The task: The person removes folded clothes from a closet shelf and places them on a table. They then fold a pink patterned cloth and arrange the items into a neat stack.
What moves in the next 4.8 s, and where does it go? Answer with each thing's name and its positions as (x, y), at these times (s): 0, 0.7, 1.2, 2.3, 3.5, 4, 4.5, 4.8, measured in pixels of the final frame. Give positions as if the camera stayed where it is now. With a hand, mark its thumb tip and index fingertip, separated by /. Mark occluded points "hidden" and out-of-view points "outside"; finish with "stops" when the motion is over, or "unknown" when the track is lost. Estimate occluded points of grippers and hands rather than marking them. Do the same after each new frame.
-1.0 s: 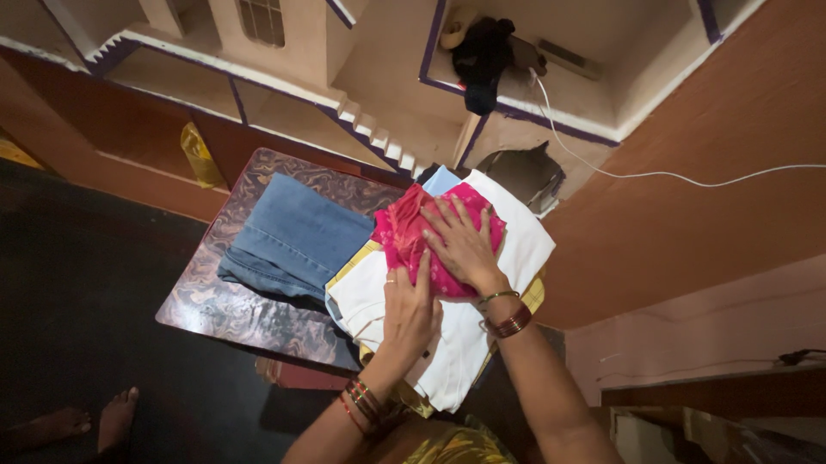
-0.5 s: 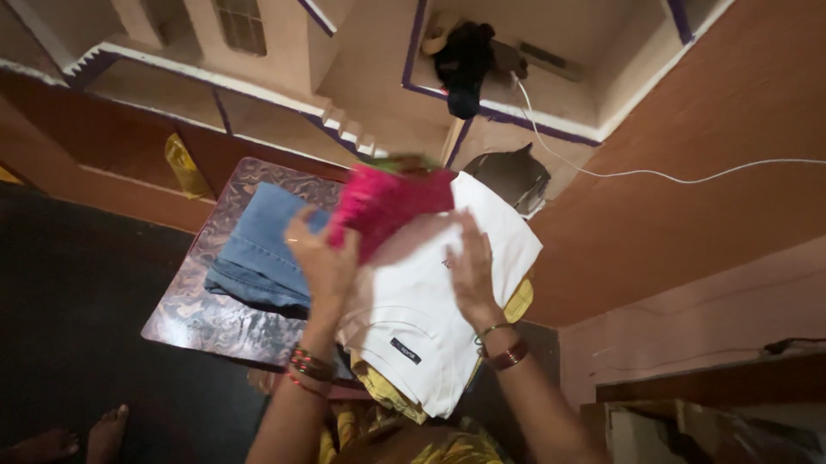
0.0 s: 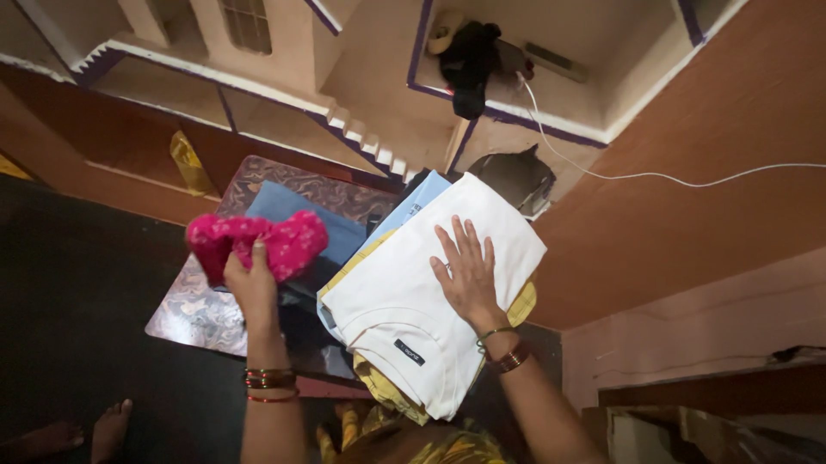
pink patterned cloth: (256, 242) (290, 242) stops
left hand: (258, 242)/(254, 236) (277, 267)/(241, 261) (337, 270)/(334, 246) (419, 277)/(408, 242) (435, 280)/(423, 244) (433, 283)/(421, 246) (430, 294)/(412, 253) unknown

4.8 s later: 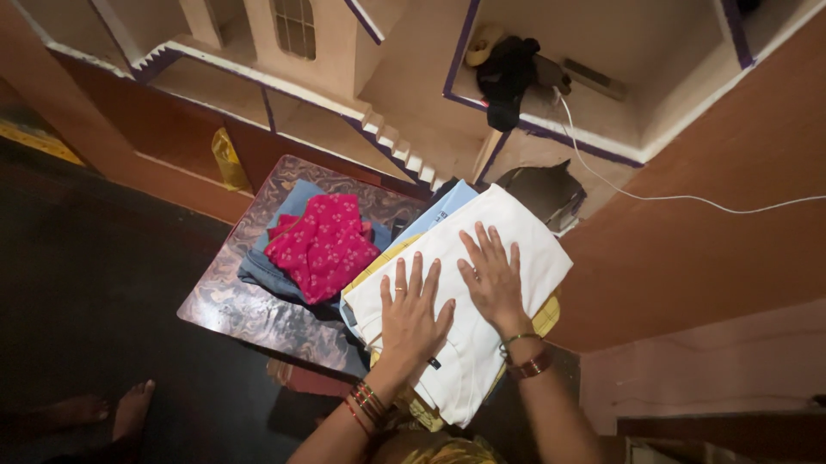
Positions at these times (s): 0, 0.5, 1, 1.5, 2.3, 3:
right hand: (461, 263)/(464, 234) (478, 227)/(478, 212) (485, 226)/(484, 210) (483, 306)/(486, 271) outside/(603, 451) outside

